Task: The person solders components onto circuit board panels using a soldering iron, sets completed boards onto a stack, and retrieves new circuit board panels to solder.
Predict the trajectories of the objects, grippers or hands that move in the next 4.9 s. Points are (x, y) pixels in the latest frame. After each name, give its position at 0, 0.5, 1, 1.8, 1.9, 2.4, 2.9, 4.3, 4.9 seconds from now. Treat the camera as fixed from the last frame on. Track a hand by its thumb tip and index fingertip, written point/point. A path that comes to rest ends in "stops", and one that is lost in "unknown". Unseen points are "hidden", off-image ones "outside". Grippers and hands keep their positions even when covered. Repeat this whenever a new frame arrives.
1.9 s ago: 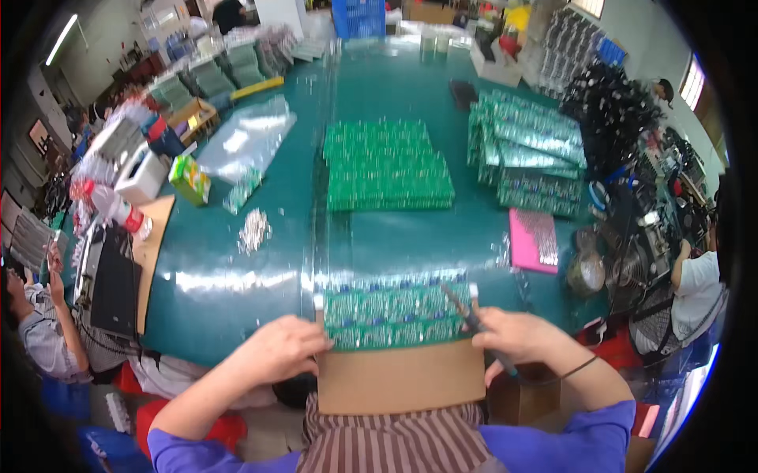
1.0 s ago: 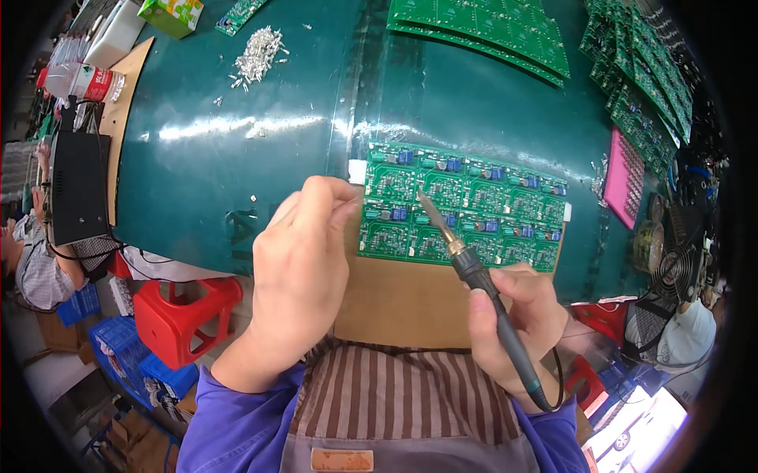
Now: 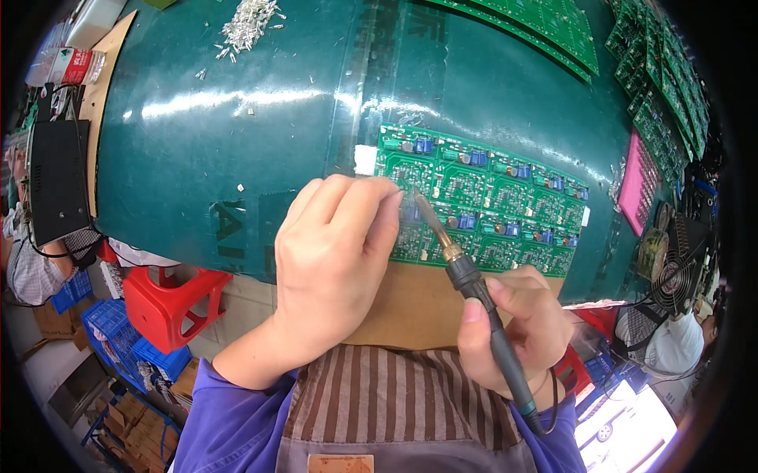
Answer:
soldering iron: (476, 293) (523, 297) (524, 294) (555, 301) (551, 297) (572, 300) (576, 300) (633, 302) (593, 299)
thin solder wire: (403, 190) (454, 207) (457, 204) (502, 216) (501, 215) (518, 220) (533, 225) hidden (563, 230)
left hand: (381, 197)/(386, 189) (419, 219)/(428, 212) (424, 216)/(435, 207) (462, 235)/(478, 225) (467, 227)/(484, 220) (469, 228)/(490, 216) (504, 232)/(521, 225) (537, 246)/(554, 241) (539, 236)/(553, 232)
right hand: (462, 302)/(490, 285) (515, 305)/(542, 294) (516, 303)/(542, 292) (549, 313)/(573, 300) (545, 307)/(568, 295) (566, 311)/(587, 300) (568, 308)/(588, 294) (632, 306)/(640, 303) (589, 304)/(602, 294)

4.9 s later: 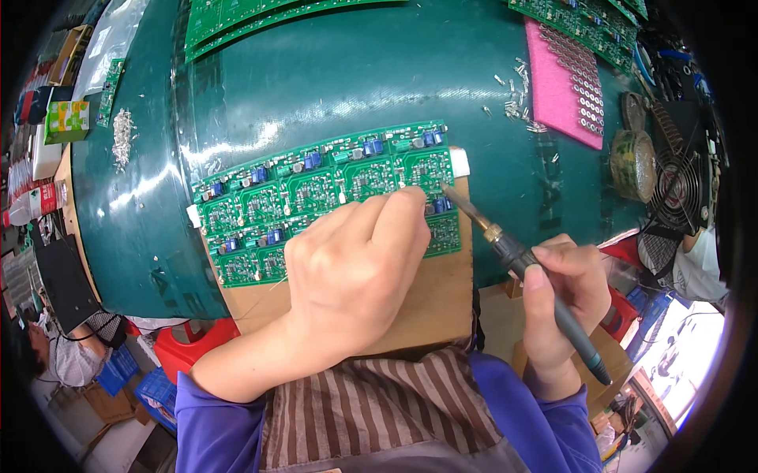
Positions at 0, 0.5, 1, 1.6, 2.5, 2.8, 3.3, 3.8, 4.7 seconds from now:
soldering iron: (525, 267) (525, 270) (518, 326) (514, 322) (531, 329) (479, 330) (466, 333) (426, 345) (419, 343)
thin solder wire: (434, 193) (438, 192) (440, 256) (442, 251) (357, 275) (376, 264) (390, 257) (334, 270) (336, 265)
left hand: (402, 213)/(411, 203) (407, 214)/(419, 198) (409, 274)/(418, 259) (407, 269)/(425, 253) (351, 274)/(349, 273) (354, 276)/(352, 279) (359, 283)/(365, 275) (311, 289)/(311, 274) (313, 286)/(315, 274)
right hand: (521, 275)/(540, 256) (518, 276)/(539, 260) (518, 332)/(535, 320) (512, 330)/(530, 315) (532, 337)/(546, 327) (475, 338)/(491, 326) (465, 341)/(482, 330) (426, 352)/(440, 341) (420, 349)/(434, 338)

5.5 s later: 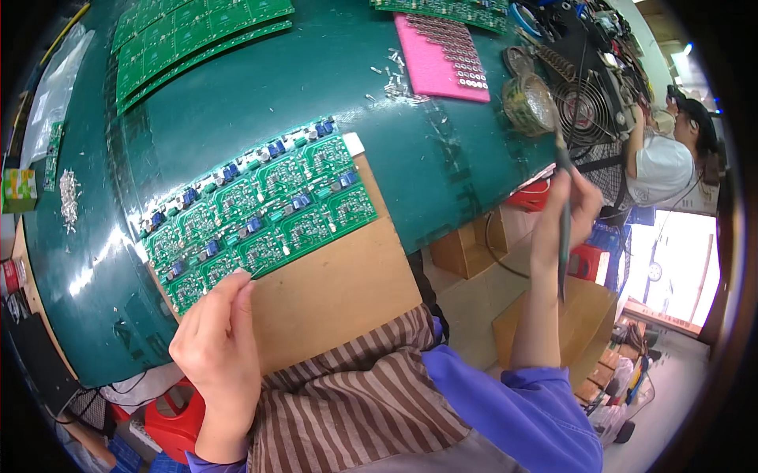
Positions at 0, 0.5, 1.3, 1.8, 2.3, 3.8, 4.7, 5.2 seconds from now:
soldering iron: (565, 189) (376, 297) (319, 338) (274, 348) (280, 355) outside outside hidden
brown cardboard sheet: (314, 272) (314, 272) (314, 272) (314, 272) (314, 272) (279, 230) outside hidden
green circuit board panel: (255, 213) (255, 213) (255, 213) (255, 213) (255, 213) outside outside outside
thin solder wire: (258, 271) (222, 283) (245, 283) (205, 302) (212, 302) hidden hidden hidden
left hand: (244, 291)/(241, 281) (217, 306)/(205, 294) (236, 306)/(227, 293) (202, 323)/(190, 313) (211, 323)/(201, 314) (149, 276)/(137, 251) (84, 45)/(91, 63) unknown
right hand: (563, 176)/(573, 169) (388, 313)/(398, 289) (329, 347)/(322, 335) (285, 358)/(274, 343) (291, 363)/(280, 352) outside outside unknown

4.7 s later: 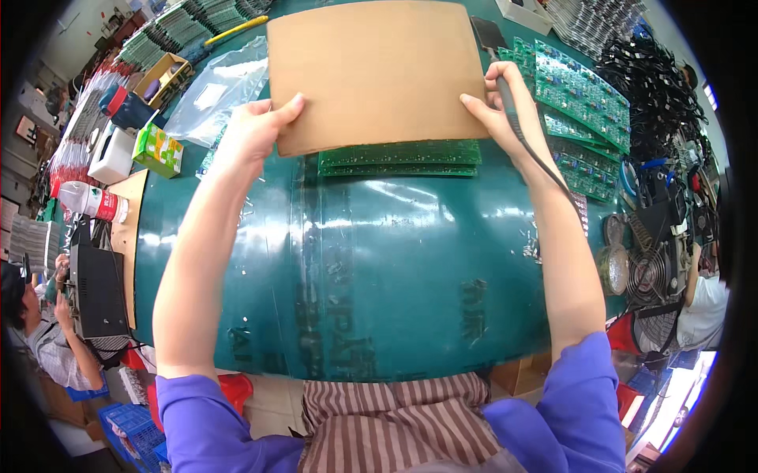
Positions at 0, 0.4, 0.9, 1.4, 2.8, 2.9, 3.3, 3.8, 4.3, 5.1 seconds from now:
soldering iron: (506, 95) (538, 40) (500, 108) (493, 118) (508, 294) (501, 308) (491, 329) (604, 340) (396, 378) (391, 366)
brown cardboard sheet: (377, 76) (349, 34) (390, 91) (392, 104) (393, 362) (391, 361) (397, 360) (381, 367) stops
green circuit board panel: (398, 154) (398, 154) (398, 154) (397, 158) (388, 307) stops
left hand: (300, 93)/(294, 107) (227, 1)/(232, 20) (329, 112)/(320, 110) (335, 124)/(323, 122) (297, 348)/(296, 337) (294, 371)/(302, 342) (302, 382)/(305, 347) (257, 336)/(271, 310) (364, 421)/(358, 341) (307, 339)/(305, 334)
right hand: (463, 101)/(484, 83) (478, 23)/(508, 18) (463, 109)/(484, 94) (461, 119)/(480, 107) (484, 330)/(502, 317) (482, 351)/(492, 331) (491, 380)/(495, 352) (602, 310)/(599, 314) (371, 409)/(384, 409) (391, 372)/(395, 354)

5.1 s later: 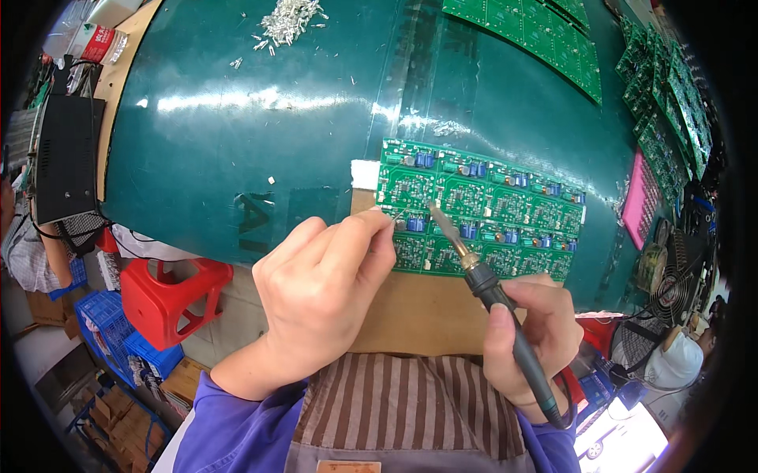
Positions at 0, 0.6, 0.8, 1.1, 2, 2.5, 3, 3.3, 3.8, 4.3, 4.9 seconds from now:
soldering iron: (494, 298) (479, 299) (469, 303) (511, 304) (515, 306) (556, 310) (548, 303) (571, 309) (577, 304) (596, 307) (595, 302)
thin solder wire: (403, 216) (410, 212) (409, 209) (422, 212) (460, 220) (503, 235) (501, 224) (515, 227) (536, 231) (548, 232) (560, 234)
left hand: (371, 232)/(378, 224) (377, 232)/(384, 218) (381, 233)/(388, 219) (373, 227)/(386, 210) (422, 244)/(442, 221) (459, 254)/(479, 233) (465, 250)/(483, 226) (471, 246)/(498, 227) (503, 244)/(519, 231) (514, 258)/(538, 237) (534, 243)/(549, 235)
right hand: (489, 306)/(509, 282) (470, 314)/(493, 289) (459, 320)/(482, 295) (500, 319)/(526, 298) (507, 320)/(528, 302) (548, 319)/(568, 304) (541, 317)/(560, 299) (563, 321)/(583, 307) (570, 312)/(586, 297) (591, 315)/(607, 303) (588, 310)/(603, 298)

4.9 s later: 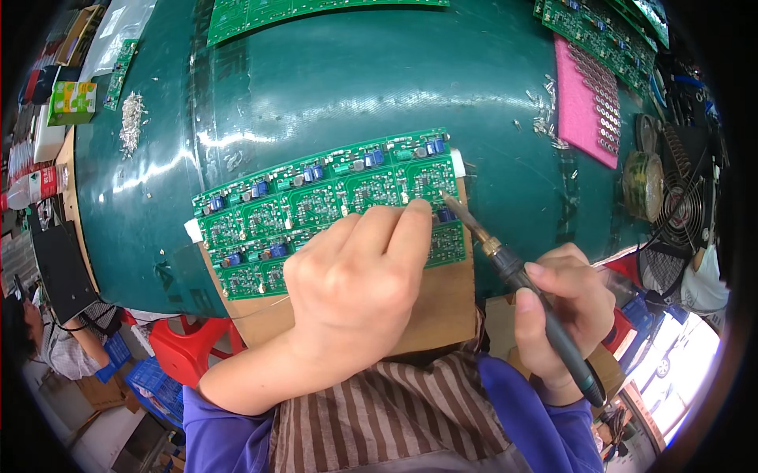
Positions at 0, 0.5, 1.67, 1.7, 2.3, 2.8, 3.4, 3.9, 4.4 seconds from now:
soldering iron: (521, 281) (574, 291) (515, 326) (515, 326) (503, 342) (471, 340) (425, 352) (422, 361) (372, 361)
thin solder wire: (436, 201) hidden (442, 260) (441, 260) (401, 276) (392, 269) (338, 279) (349, 281) (296, 286)
left hand: (400, 226)/(411, 211) (404, 225)/(415, 215) (401, 271)/(413, 276) (402, 272)/(414, 274) (370, 288)/(380, 275) (358, 292)/(364, 275) (315, 297)/(313, 287) (318, 313)/(322, 287) (277, 305)/(269, 286)
right hand: (514, 293)/(532, 273) (577, 301)/(594, 281) (512, 337)/(528, 319) (512, 336)/(528, 319) (499, 350)/(515, 334) (466, 348)/(480, 333) (425, 360)/(434, 347) (424, 369)/(430, 359) (376, 367)/(376, 359)

